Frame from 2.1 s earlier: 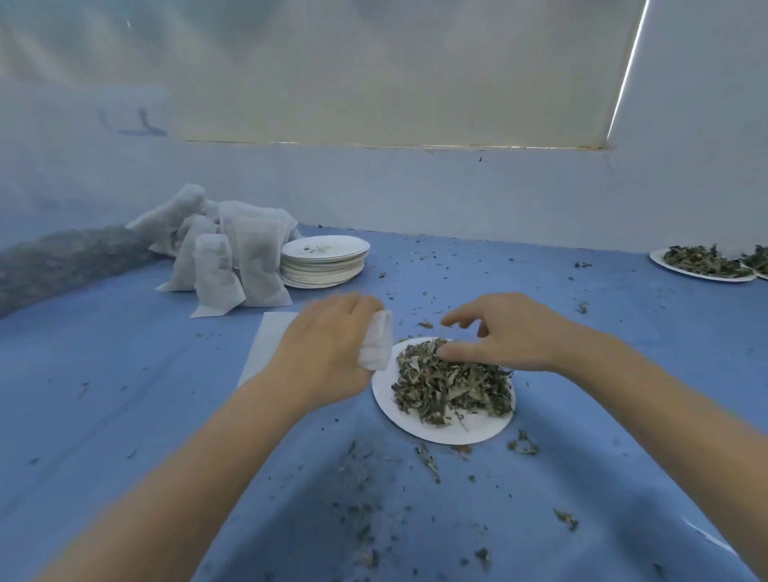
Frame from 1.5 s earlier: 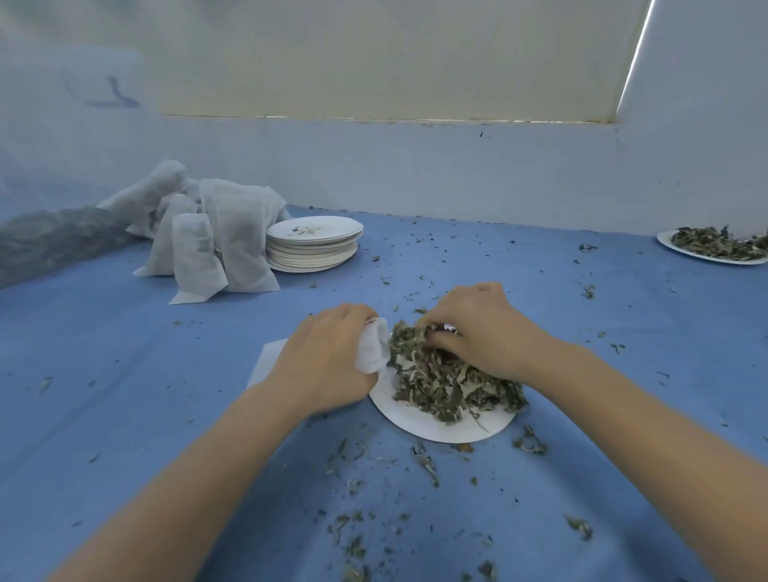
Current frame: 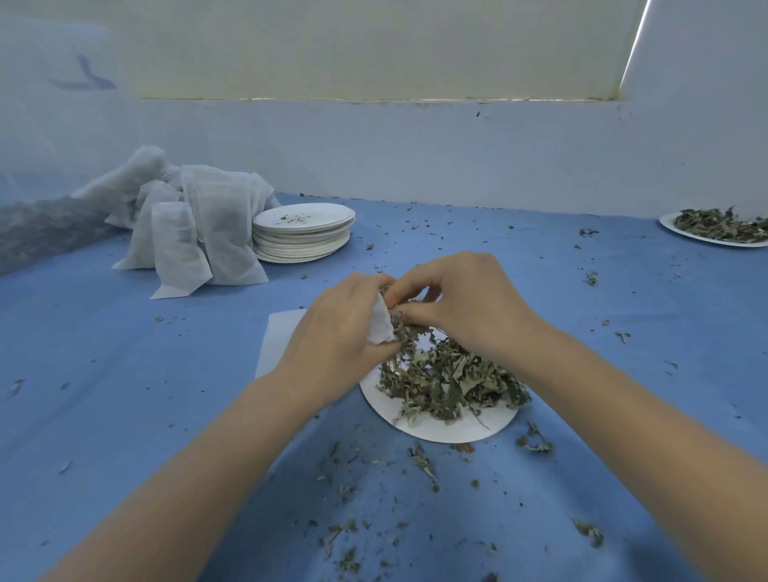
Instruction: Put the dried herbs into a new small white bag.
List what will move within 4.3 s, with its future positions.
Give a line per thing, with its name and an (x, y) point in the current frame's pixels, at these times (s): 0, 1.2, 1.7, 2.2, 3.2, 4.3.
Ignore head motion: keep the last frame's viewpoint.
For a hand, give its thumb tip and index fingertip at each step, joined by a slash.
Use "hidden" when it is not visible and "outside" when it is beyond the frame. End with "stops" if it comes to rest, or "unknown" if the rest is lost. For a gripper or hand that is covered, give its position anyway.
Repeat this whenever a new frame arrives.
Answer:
small white fabric bag: (379, 322) (392, 325) (391, 329) (390, 325) (394, 326) (381, 328)
left hand: (398, 339)/(396, 283) (394, 347)/(394, 297) (391, 351)/(395, 295) (410, 348)/(399, 301) (412, 344)/(405, 301) (376, 357)/(382, 302)
right hand: (392, 311)/(377, 308) (447, 315)/(438, 295) (459, 315)/(449, 296) (412, 327)/(377, 305) (412, 321)/(393, 312) (477, 385)/(452, 320)

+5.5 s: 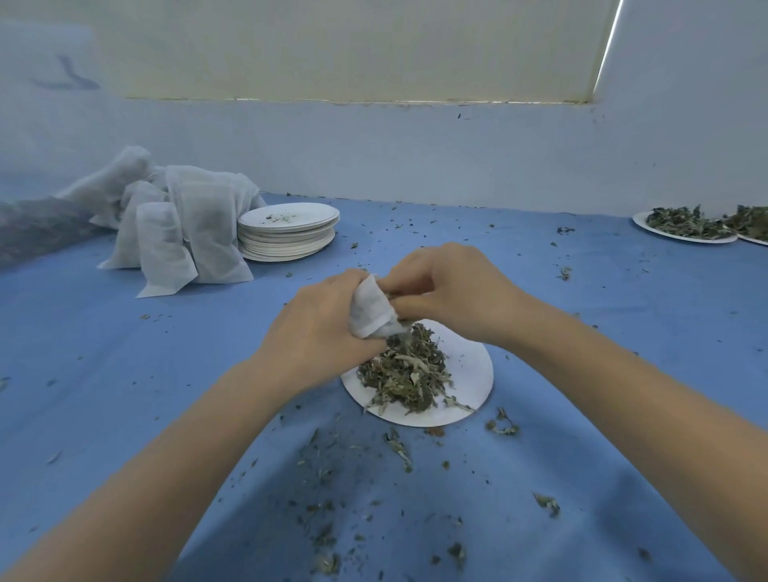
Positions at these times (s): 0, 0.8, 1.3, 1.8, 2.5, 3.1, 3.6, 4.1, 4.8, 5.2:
small white fabric bag: (372, 310) (341, 314) (351, 325) (370, 303) (344, 319) (360, 329) (362, 317) (364, 317) (323, 304) (343, 327)
pile of dried herbs: (406, 370) (399, 363) (404, 363) (405, 367) (395, 359) (394, 361) (390, 362) (390, 366) (400, 359) (413, 355)
left hand: (394, 334)/(380, 307) (333, 338)/(337, 294) (347, 345)/(346, 296) (386, 324)/(369, 272) (357, 332)/(346, 291) (364, 346)/(364, 298) (385, 339)/(363, 316) (393, 335)/(374, 297) (333, 320)/(330, 287) (351, 343)/(344, 301)
right hand: (380, 307)/(356, 294) (390, 366)/(380, 316) (415, 309)/(411, 302) (378, 311)/(352, 290) (393, 384)/(393, 317) (400, 306)/(388, 303) (392, 320)/(340, 322) (373, 318)/(363, 341) (373, 365)/(364, 316) (397, 339)/(390, 335)

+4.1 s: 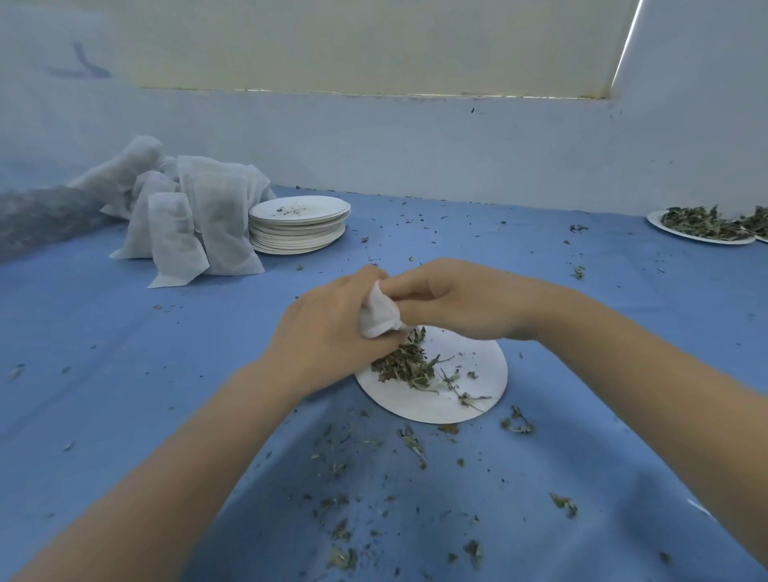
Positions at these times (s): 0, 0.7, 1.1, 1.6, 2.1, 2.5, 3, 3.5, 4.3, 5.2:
small white fabric bag: (379, 312) (337, 298) (356, 321) (373, 312) (386, 326) (363, 306) (341, 302) (356, 314) (373, 319) (374, 293)
pile of dried herbs: (406, 361) (413, 354) (426, 351) (406, 297) (424, 381) (424, 381) (443, 375) (439, 371) (411, 314) hidden
left hand: (408, 330)/(389, 292) (347, 314)/(344, 281) (365, 338)/(358, 295) (401, 332)/(376, 298) (405, 327)/(390, 291) (361, 331)/(360, 271) (336, 332)/(334, 282) (361, 340)/(350, 295) (378, 348)/(369, 314) (398, 321)/(382, 281)
right hand: (389, 313)/(379, 336) (387, 360)/(377, 311) (411, 335)/(403, 330) (378, 313)/(350, 295) (382, 316)/(373, 325) (396, 307)/(359, 283) (409, 368)/(400, 365) (427, 397)/(402, 349) (377, 302)/(358, 295) (367, 303)/(359, 308)

